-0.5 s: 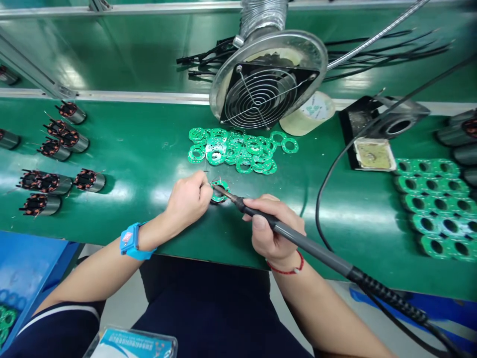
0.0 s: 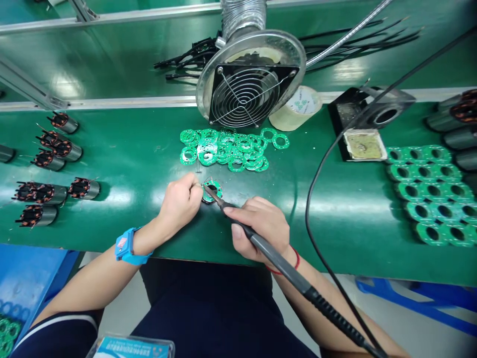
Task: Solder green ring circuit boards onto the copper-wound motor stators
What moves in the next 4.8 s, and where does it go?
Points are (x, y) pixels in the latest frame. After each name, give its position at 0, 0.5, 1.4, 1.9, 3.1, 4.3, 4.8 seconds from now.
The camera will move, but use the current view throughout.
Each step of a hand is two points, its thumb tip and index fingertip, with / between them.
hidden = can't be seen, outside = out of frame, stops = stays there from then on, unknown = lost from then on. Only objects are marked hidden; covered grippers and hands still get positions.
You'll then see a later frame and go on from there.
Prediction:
soldering iron: (265, 247) (267, 235) (231, 210) (227, 209) (235, 218) (243, 238) (222, 205)
motor stator with green ring board: (211, 193) (211, 193) (210, 192) (203, 195) (200, 194) stops
left hand: (195, 187)/(197, 196) (195, 185)/(196, 195) (197, 187)/(197, 187) (193, 184)/(192, 188) (190, 186)/(189, 189) (189, 188)/(188, 191) (189, 189)/(187, 193)
right hand: (232, 224)/(223, 215) (238, 214)/(231, 199) (212, 205)/(210, 179) (213, 203)/(203, 185) (217, 205)/(211, 184) (221, 222)/(219, 202) (203, 202)/(201, 176)

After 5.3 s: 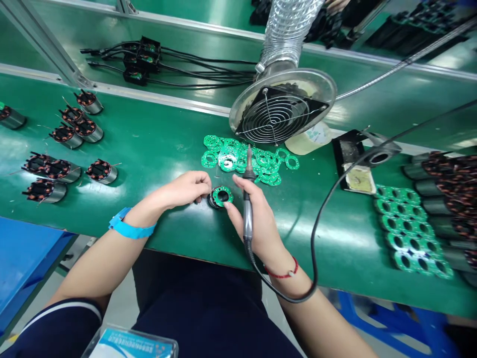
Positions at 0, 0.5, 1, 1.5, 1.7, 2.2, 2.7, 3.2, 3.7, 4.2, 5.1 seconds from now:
soldering iron: (247, 209) (236, 208) (243, 210) (249, 214) (250, 213) (248, 214) (247, 214) (246, 215) (263, 220) (295, 240) (263, 217)
motor stator with green ring board: (220, 197) (221, 197) (223, 196) (229, 193) stops
left hand: (209, 191)/(208, 192) (210, 191)/(210, 193) (220, 205)/(233, 185) (225, 204)/(233, 185) (224, 200)/(231, 182) (227, 181)/(224, 185) (220, 194)/(227, 184) (226, 205)/(232, 189) (219, 188)/(215, 194) stops
right hand: (226, 204)/(233, 179) (218, 204)/(224, 179) (220, 207)/(233, 182) (229, 203)/(240, 186) (229, 203)/(242, 185) (228, 204)/(236, 188) (228, 204)/(233, 188) (229, 204)/(233, 189) (245, 206)/(250, 186) (263, 225)/(256, 211) (241, 204)/(244, 180)

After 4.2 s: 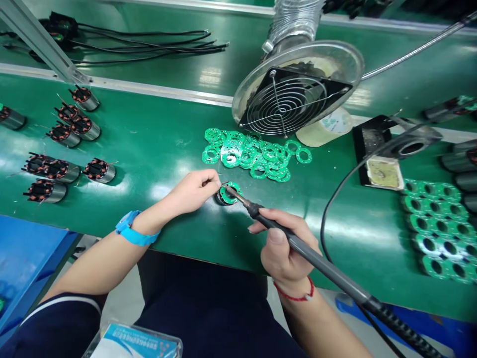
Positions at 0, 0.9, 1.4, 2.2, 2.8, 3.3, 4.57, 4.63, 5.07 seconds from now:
soldering iron: (302, 247) (267, 219) (248, 210) (252, 206) (337, 175) (358, 174) hidden hidden hidden
motor stator with green ring board: (227, 194) (226, 196) (225, 195) (250, 192) (255, 143) (229, 56) (114, 41) stops
left hand: (219, 184)/(214, 193) (218, 185)/(213, 194) (217, 186)/(214, 192) (218, 195)/(225, 170) (211, 159)/(204, 140) (207, 73)/(194, 61) unknown
right hand: (266, 228)/(259, 213) (242, 204)/(246, 178) (227, 205)/(228, 177) (233, 199)/(243, 173) (333, 151)/(336, 135) (353, 151)/(367, 130) unknown

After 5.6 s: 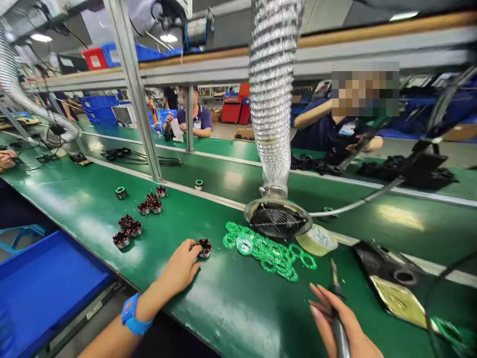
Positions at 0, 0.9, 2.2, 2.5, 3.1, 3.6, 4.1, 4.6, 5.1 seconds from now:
soldering iron: (340, 328) (281, 275) (327, 338) (327, 339) (315, 334) (291, 306) (273, 293) (289, 305) (259, 283)
copper-wound motor stator: (203, 248) (249, 266) (259, 268) (259, 268) (258, 270) (251, 272) (247, 273) (246, 275) (249, 268)
green ring circuit board: hidden (270, 259) (268, 272) (268, 272) (268, 272) (271, 280) (264, 283) (269, 292) (254, 270)
left hand: (196, 262)/(203, 251) (241, 279)/(251, 263) (250, 278)/(262, 268) (249, 277)/(262, 267) (247, 276)/(261, 270) (252, 290)/(255, 262) (246, 285)/(254, 272) (243, 287)/(253, 276) (246, 277)/(251, 268)
right hand: (313, 308)/(314, 287) (275, 273)/(277, 256) (296, 310)/(291, 303) (298, 312)/(291, 304) (291, 307)/(290, 288) (271, 284)/(277, 271) (252, 283)/(263, 263) (262, 296)/(272, 276) (252, 272)/(250, 257)

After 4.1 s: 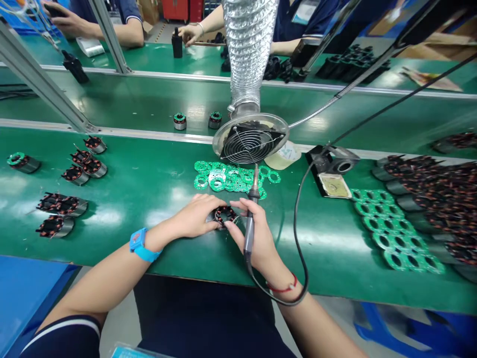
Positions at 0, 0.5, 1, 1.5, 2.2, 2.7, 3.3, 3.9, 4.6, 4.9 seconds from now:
soldering iron: (250, 225) (264, 228) (235, 219) (245, 228) (259, 226) (249, 221) (240, 220) (245, 226) (281, 237) (267, 226)
green ring circuit board: (240, 218) (245, 222) (229, 208) (230, 210) (232, 210) (230, 208) (224, 207) stops
left hand: (222, 224)/(229, 209) (220, 227)/(228, 213) (221, 215)/(225, 206) (237, 222)/(233, 206) (235, 218)/(241, 203) (225, 226)/(230, 196) (218, 208)/(217, 203) (217, 201)/(215, 205) stops
right hand: (228, 221)/(238, 200) (239, 228)/(246, 206) (228, 211)/(223, 196) (239, 223)/(231, 203) (240, 219)/(247, 203) (237, 221)/(234, 199) (221, 217)/(227, 196) (231, 215)/(227, 200) (255, 225)/(249, 220) (250, 215)/(250, 195)

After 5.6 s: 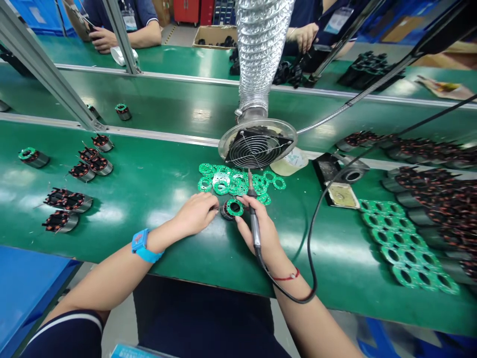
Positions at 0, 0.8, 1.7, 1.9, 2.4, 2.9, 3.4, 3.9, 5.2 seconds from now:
soldering iron: (254, 223) (244, 236) (278, 248) (261, 234) (245, 226) (248, 233) (285, 246) (288, 248) (289, 246)
copper-wound motor stator: (232, 209) (222, 216) (223, 216) (224, 215) (229, 213) stops
green ring circuit board: (234, 207) (224, 213) (226, 213) (225, 212) (231, 210) stops
right hand: (237, 217)/(242, 197) (231, 223)/(225, 207) (254, 237)/(245, 227) (243, 222)/(243, 201) (228, 220)/(233, 198) (234, 222)/(230, 206) (259, 233)/(253, 223) (260, 233)/(253, 227) (263, 234)/(254, 226)

